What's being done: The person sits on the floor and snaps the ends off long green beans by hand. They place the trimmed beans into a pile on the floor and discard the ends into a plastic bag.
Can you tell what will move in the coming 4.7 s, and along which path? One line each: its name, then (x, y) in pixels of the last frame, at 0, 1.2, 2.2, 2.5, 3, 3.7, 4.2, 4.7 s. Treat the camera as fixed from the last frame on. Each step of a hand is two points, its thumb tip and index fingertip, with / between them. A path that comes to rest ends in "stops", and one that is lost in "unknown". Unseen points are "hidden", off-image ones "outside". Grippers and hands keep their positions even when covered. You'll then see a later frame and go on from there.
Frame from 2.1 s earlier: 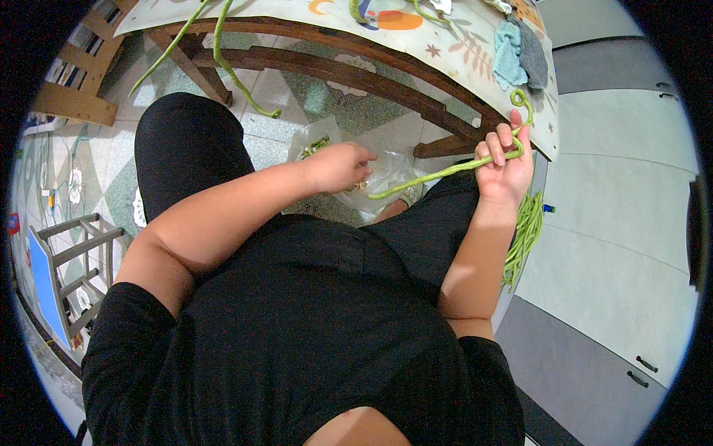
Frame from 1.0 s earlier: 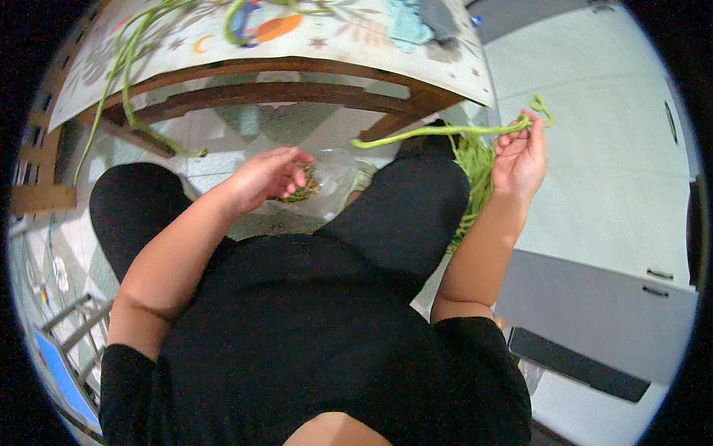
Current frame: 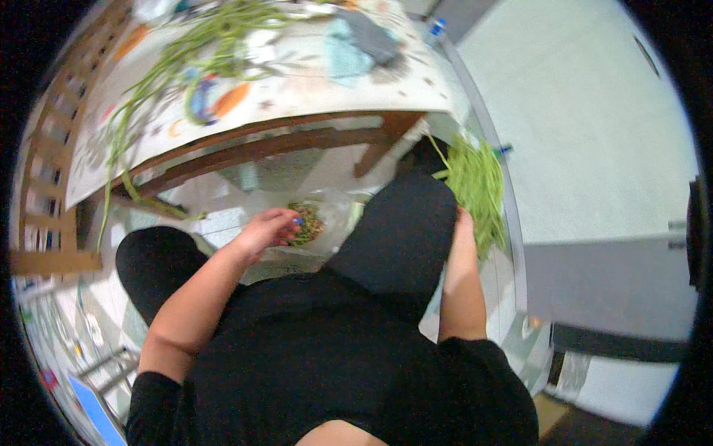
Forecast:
thick wavy green bean: hidden outside (270, 105) (279, 116) (286, 124) (294, 121) (282, 127) (278, 127)
left hand: (302, 213)/(309, 215) (283, 189)/(292, 187) (259, 180)/(280, 167) (254, 179)/(269, 172) (296, 222)/(296, 217) (286, 214)/(285, 214) (278, 202)/(276, 204) (283, 197)/(288, 180)
right hand: (468, 212)/(458, 209) outside (300, 145)/(290, 150) (319, 155)/(308, 161) (319, 158)/(309, 168) (303, 177)/(303, 181) (297, 183)/(301, 185) (295, 188)/(301, 187)

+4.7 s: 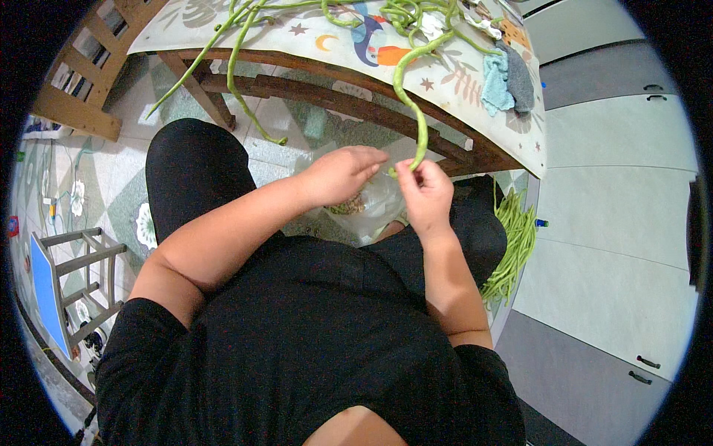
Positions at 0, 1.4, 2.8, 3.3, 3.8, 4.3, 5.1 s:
thick wavy green bean: (411, 105) (447, 159) hidden hidden hidden hidden hidden
long green bean: hidden hidden (470, 40) (451, 11) outside (410, 172) (407, 175)
left hand: (377, 169)/(385, 155) (379, 189)/(397, 171) (379, 181)/(383, 183) (376, 167)/(380, 167) (379, 164)/(384, 162) (366, 165)/(388, 178) (380, 181)/(389, 175)
right hand: (397, 169)/(400, 170) (401, 179)/(399, 154) (531, 187)/(534, 185) (447, 23)/(458, 31) (555, 33)/(552, 30) (435, 172)/(436, 153) (449, 164)/(459, 133)

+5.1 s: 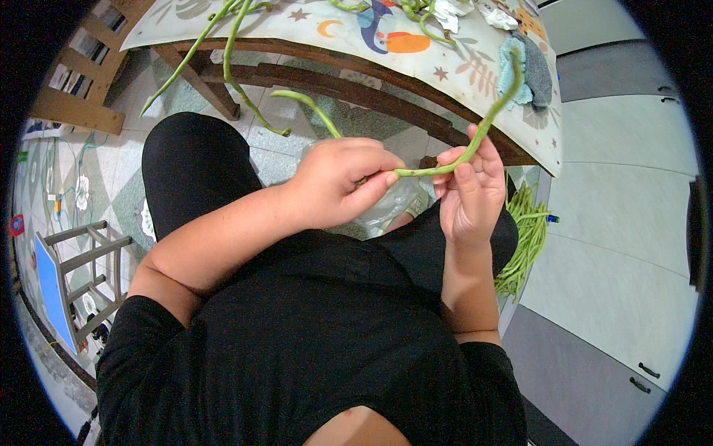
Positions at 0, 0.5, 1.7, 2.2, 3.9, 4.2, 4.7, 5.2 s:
long green bean: (418, 173) (409, 170) (421, 156) (402, 161) (360, 191) (377, 159) (393, 161) (410, 207)
left hand: (388, 179)/(398, 172) (371, 154)/(393, 151) (382, 136)/(386, 114) (391, 166)/(391, 166) (355, 94)/(362, 124) (380, 133)/(402, 150) (397, 153)/(410, 126) (371, 119)/(389, 120)
right hand: (463, 162)/(474, 128) (434, 171)/(434, 160) (444, 166)/(448, 155) (407, 170)/(418, 165) (419, 173)/(408, 178) (427, 160)/(426, 157) (417, 164)/(398, 160) (408, 167)/(394, 180)

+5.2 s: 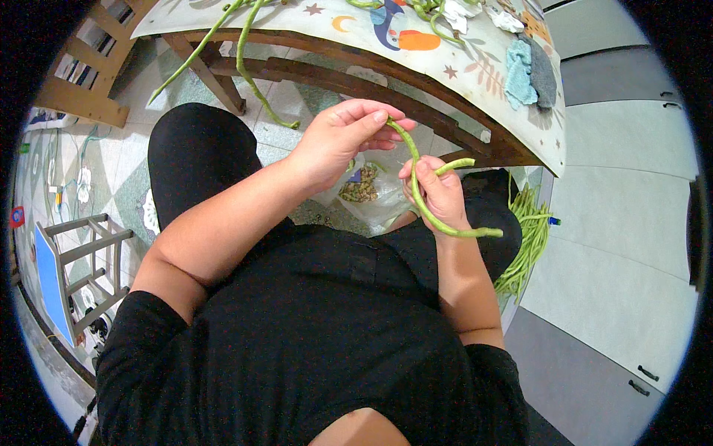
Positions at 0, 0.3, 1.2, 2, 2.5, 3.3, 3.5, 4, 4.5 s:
long green bean: (419, 201) (404, 200) (452, 194) (440, 177) (449, 167) (525, 238) hidden hidden hidden
left hand: (383, 113)/(399, 115) (394, 131)/(401, 123) (400, 199)/(397, 202) (400, 173)/(408, 188) (393, 161)/(405, 172) (383, 170)/(386, 178) (384, 169)/(387, 177) (386, 172)/(382, 182) (387, 163)/(392, 164)
right hand: (417, 162)/(402, 175) (415, 166)/(407, 173) (443, 149)/(442, 183) (480, 139)/(464, 152) (484, 142)/(467, 144) (522, 238)/(523, 238) (516, 243)/(515, 246) (554, 217)/(553, 216) (471, 20)/(473, 19)

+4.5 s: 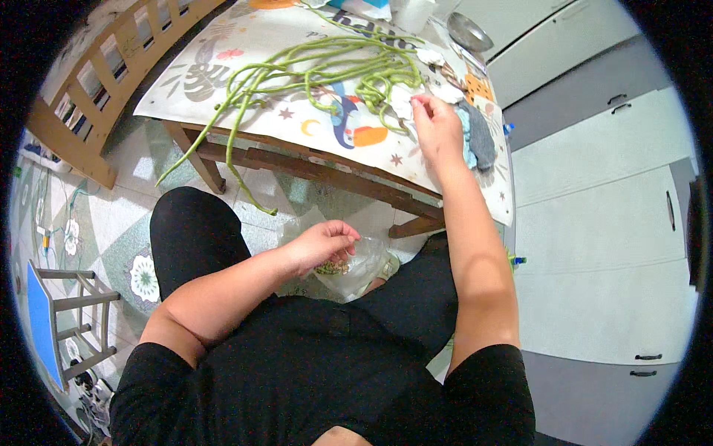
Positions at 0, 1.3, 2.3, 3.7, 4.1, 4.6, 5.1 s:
pale curled bumpy green bean: hidden (368, 205) (363, 226) (423, 215) (417, 211) (407, 214) (539, 261)
left hand: (352, 240)/(357, 241) (357, 232)/(363, 212) (348, 234)/(341, 236) (354, 238)/(349, 240) (354, 213)/(361, 205) (343, 218)/(340, 232) (342, 230)/(339, 240)
right hand: (414, 105)/(416, 103) (381, 226)/(371, 226) (373, 232)/(374, 228) (447, 224)/(437, 212) (435, 223)/(421, 218) (427, 225)/(414, 223) (536, 275)/(539, 267)

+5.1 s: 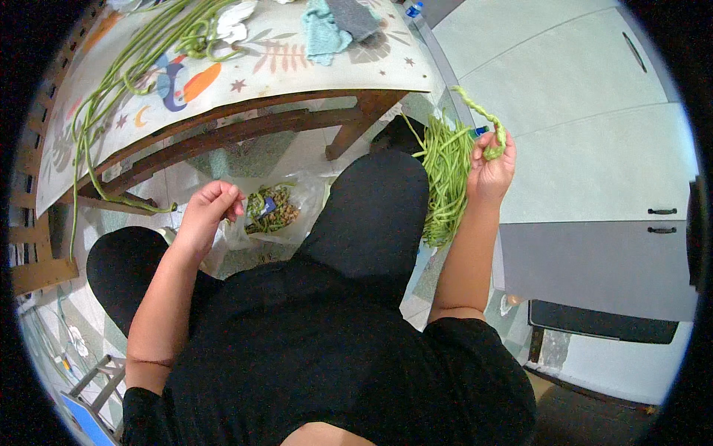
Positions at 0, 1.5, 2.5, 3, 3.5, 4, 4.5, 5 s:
short slender green bean: hidden (219, 35) (212, 134) (264, 139) (282, 110) (254, 26) outside (280, 16)
thin curved green bean: hidden hidden hidden hidden (198, 46) (198, 46) (205, 16) (262, 61)
left hand: (235, 188)/(240, 199) (243, 182)/(250, 189) (239, 178)/(242, 155) (265, 219)/(270, 201) (263, 206)/(274, 196) (285, 209)/(287, 201) (275, 204)/(277, 194) (275, 198)/(279, 192)
right hand: (497, 140)/(496, 129) (215, 38)/(220, 28) (251, 176)/(237, 169) (263, 129)/(246, 131) (279, 125)/(263, 123) (231, 36)/(240, 38) (219, 7)/(226, 10) (267, 26)/(269, 36)

